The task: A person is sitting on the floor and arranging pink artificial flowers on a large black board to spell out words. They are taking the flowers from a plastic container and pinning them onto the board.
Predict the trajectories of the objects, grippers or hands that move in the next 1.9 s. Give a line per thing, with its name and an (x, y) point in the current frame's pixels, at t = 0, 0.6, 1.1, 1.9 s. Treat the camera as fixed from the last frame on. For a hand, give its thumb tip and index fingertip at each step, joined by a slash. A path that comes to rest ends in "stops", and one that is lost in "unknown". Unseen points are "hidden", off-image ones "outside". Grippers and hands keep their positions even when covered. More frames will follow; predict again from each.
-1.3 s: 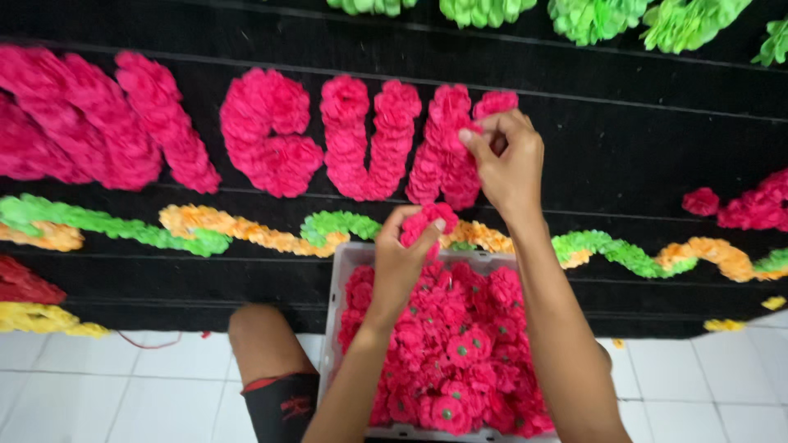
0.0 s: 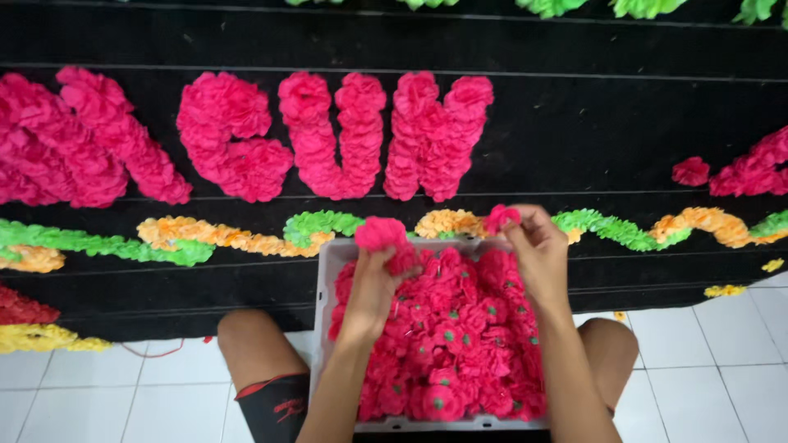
pink artificial flower: (501, 219) (486, 218) (472, 186) (518, 100)
small bunch of pink artificial flowers: (383, 237) (427, 261) (437, 256) (450, 244)
left hand: (396, 247)/(390, 235) (436, 263)/(424, 242) (440, 259)/(429, 242) (448, 249)/(448, 231)
right hand: (502, 220)/(503, 210) (485, 224)/(491, 215) (472, 191)/(477, 185) (520, 103)/(521, 105)

